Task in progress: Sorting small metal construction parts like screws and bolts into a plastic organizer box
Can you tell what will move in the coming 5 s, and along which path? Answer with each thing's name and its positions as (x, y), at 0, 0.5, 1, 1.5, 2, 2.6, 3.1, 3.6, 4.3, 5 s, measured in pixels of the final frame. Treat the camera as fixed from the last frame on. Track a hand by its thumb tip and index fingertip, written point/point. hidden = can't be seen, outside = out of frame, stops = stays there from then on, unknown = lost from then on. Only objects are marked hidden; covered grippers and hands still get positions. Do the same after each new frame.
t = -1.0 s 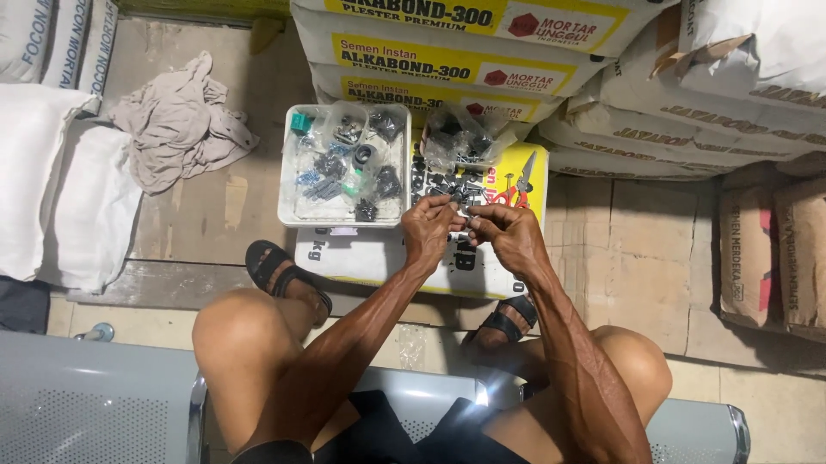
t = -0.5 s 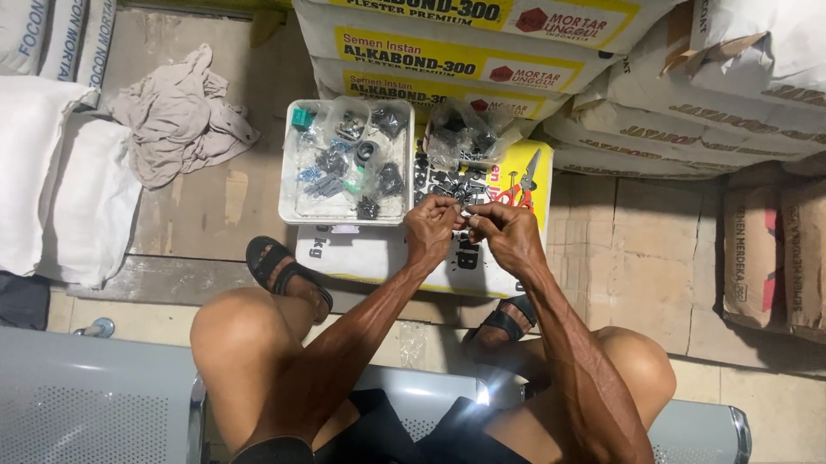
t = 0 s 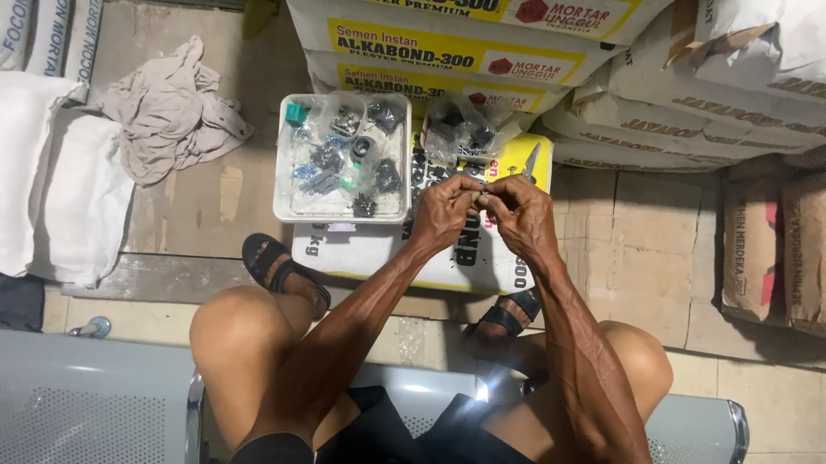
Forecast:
small metal fastener: hidden hidden hidden hidden (440, 226) (462, 221) (462, 214) (461, 212) (480, 193) hidden
left hand: (468, 191)/(478, 187) (448, 237)/(446, 236) (450, 236)/(446, 232) (442, 227)/(445, 229) (440, 228)/(444, 224) (451, 220)/(453, 217) (452, 204)/(449, 196) (455, 204)/(454, 200) (464, 198)/(475, 192) (440, 235)/(441, 227)
right hand: (484, 196)/(484, 190) (500, 179)/(502, 176) (494, 200)/(498, 193) (499, 188)/(497, 189) (482, 204)/(487, 192) (470, 221)/(463, 216) (477, 225)/(464, 209) (474, 220)/(462, 208) (484, 194)/(482, 187) (521, 176)/(522, 173)

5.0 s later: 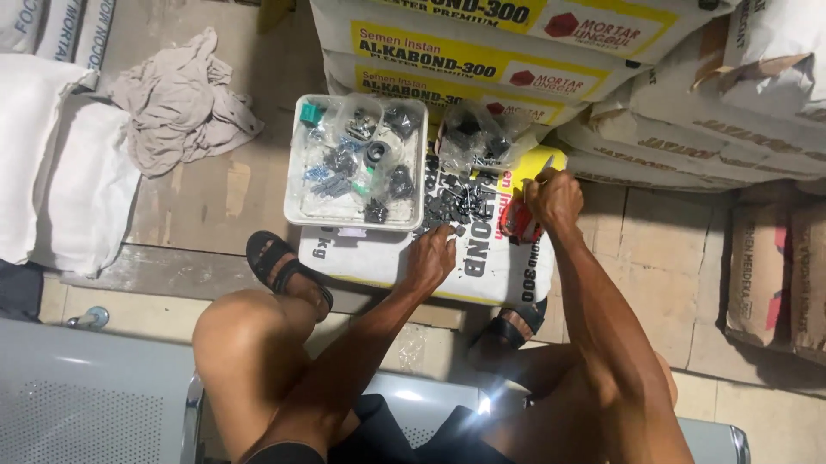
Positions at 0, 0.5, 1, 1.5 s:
left hand: (450, 243)/(451, 235) (462, 231)/(460, 234) (487, 207)/(487, 203) (478, 213)/(480, 207)
right hand: (534, 187)/(534, 183) (523, 177)/(520, 182) (525, 220)/(524, 215) (494, 217)/(490, 214)

